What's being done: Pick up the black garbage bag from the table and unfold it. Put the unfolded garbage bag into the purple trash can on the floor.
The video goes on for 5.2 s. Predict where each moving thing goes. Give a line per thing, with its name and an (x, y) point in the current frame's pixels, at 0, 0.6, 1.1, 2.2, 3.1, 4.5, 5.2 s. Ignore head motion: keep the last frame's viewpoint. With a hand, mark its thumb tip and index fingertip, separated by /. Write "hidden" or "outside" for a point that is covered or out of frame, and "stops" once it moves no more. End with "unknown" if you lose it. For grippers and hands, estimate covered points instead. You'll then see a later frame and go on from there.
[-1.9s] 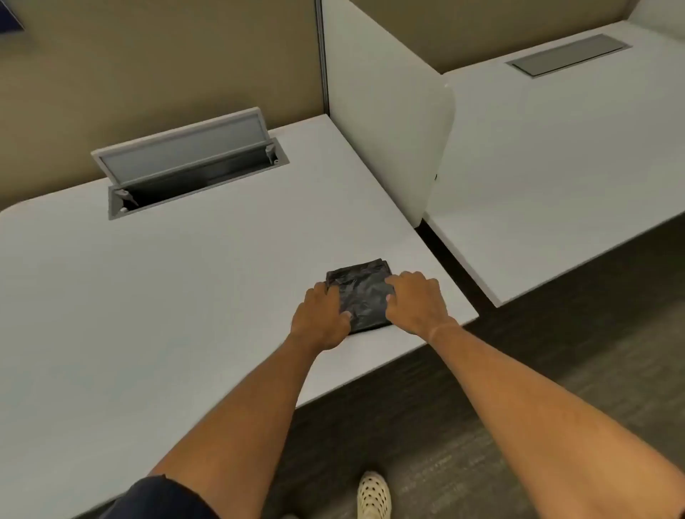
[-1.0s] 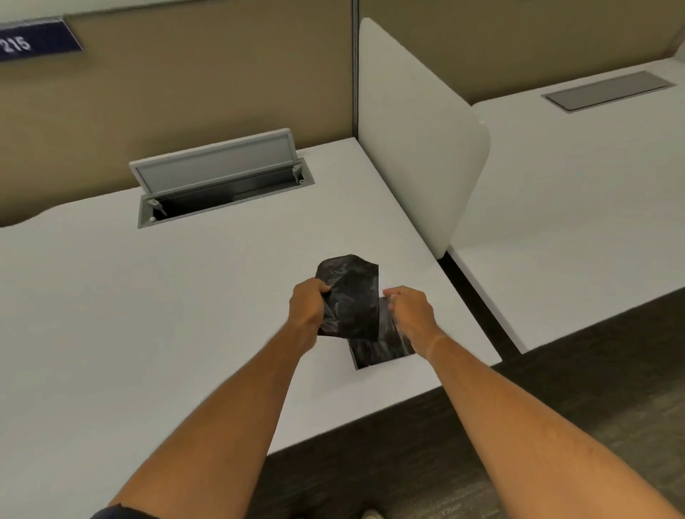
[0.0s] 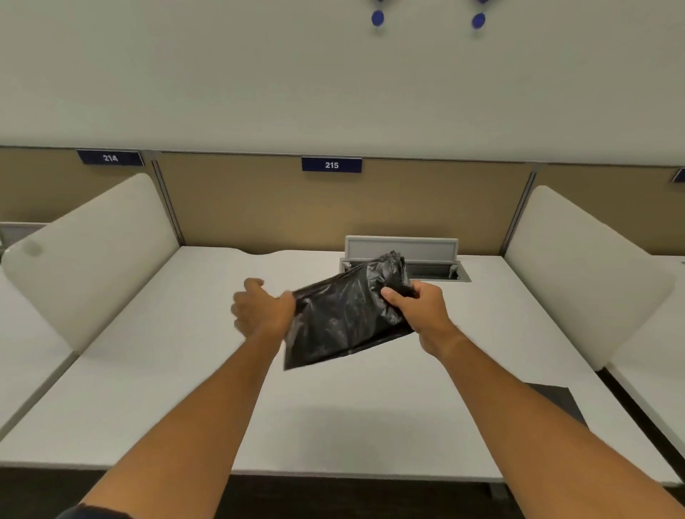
black garbage bag: (345, 312) (373, 323) (374, 338) (358, 342) (302, 323) outside outside
left hand: (289, 292)/(266, 288) (330, 271)/(333, 284) (322, 276)/(313, 274) (358, 266)/(353, 253) (253, 232)/(259, 229) outside outside
right hand: (382, 290)/(386, 291) (386, 269)/(385, 291) (383, 261)/(384, 265) (361, 242)/(360, 252) (358, 279)/(363, 273) outside outside

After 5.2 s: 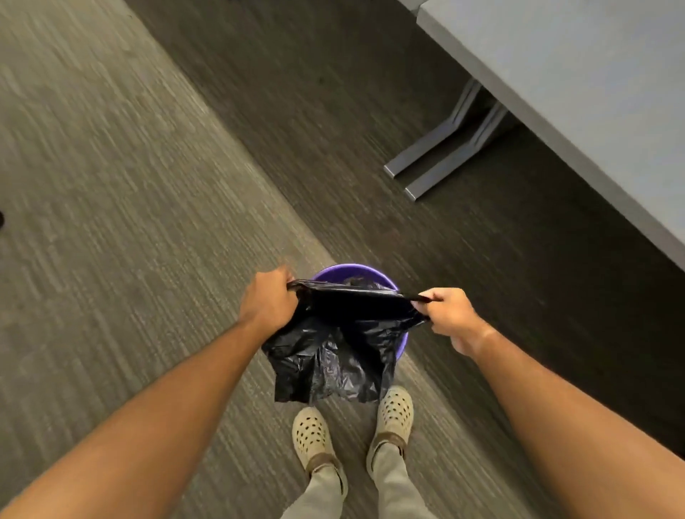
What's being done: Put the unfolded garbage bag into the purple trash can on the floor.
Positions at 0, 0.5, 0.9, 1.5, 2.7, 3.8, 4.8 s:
black garbage bag: (340, 340) (350, 323) (344, 308) (344, 308) (346, 310) (353, 315) (352, 317)
left hand: (286, 289)/(292, 286) (316, 291)/(309, 295) (306, 269)/(303, 281) (295, 278)/(289, 292) (297, 338)/(293, 342) (299, 369)/(302, 365) (294, 361)/(287, 350)
right hand: (415, 304)/(412, 306) (408, 277)/(409, 280) (391, 260)/(393, 264) (393, 280)/(394, 282) (416, 315)/(412, 307) (411, 362)/(408, 361) (408, 357)/(409, 348)

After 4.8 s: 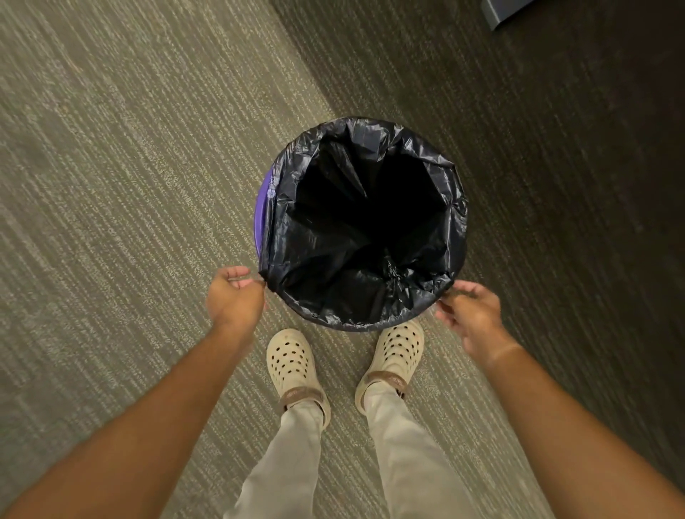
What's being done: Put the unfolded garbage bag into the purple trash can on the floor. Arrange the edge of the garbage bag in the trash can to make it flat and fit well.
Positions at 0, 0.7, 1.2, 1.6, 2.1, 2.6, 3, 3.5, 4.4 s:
left hand: (258, 287)/(247, 268) (227, 229)/(221, 214) (247, 195)/(253, 197) (278, 154)/(277, 169) (292, 203)/(263, 166) (290, 234)/(273, 186) (280, 241)/(273, 187) (282, 246)/(275, 189) (326, 273)/(320, 249)
right hand: (446, 298)/(449, 284) (481, 212)/(474, 208) (455, 178)/(454, 204) (431, 144)/(438, 162) (432, 180)/(444, 155) (340, 252)/(347, 226) (334, 259)/(341, 222) (331, 168)/(333, 178) (383, 265)/(383, 236)

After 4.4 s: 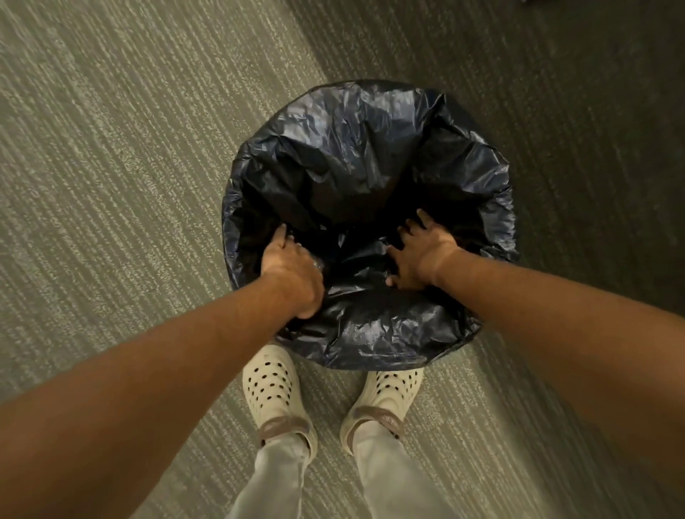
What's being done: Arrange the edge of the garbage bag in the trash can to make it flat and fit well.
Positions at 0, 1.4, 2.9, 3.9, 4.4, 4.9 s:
left hand: (317, 285)/(311, 254) (356, 256)/(349, 235) (217, 195)/(229, 212) (219, 297)/(235, 303) (246, 324)/(261, 334) (252, 306)/(281, 305)
right hand: (388, 277)/(388, 241) (361, 228)/(366, 212) (507, 159)/(477, 196) (504, 301)/(498, 301) (461, 334)/(435, 346) (452, 324)/(421, 294)

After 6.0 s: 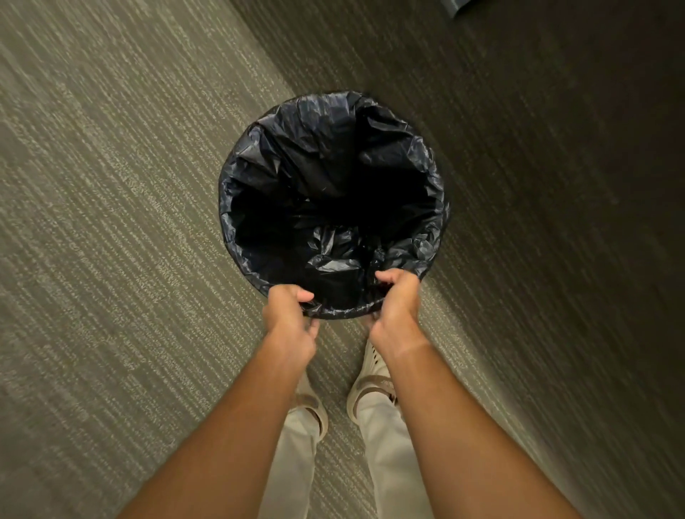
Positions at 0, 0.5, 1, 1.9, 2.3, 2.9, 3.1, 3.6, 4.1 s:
black garbage bag: (334, 205) (332, 205) (336, 207) (333, 210) (356, 191) (503, 61) (524, 36) (537, 36) (543, 29)
purple trash can: (334, 205) (334, 204) (334, 204) (333, 209) (357, 189) (510, 55) (531, 30) (543, 30) (550, 23)
left hand: (312, 299)/(304, 286) (212, 206)/(225, 216) (245, 144)/(224, 122) (232, 200)/(223, 184) (249, 192)/(230, 165) (387, 48)/(383, 39) (418, 11)/(404, 7) outside outside
right hand: (372, 275)/(371, 271) (441, 186)/(440, 205) (376, 98)/(390, 93) (428, 209)/(456, 198) (438, 241)/(460, 214) (575, 131)/(589, 109) (592, 106)/(601, 88) (590, 112)/(593, 99) (591, 110)/(612, 90)

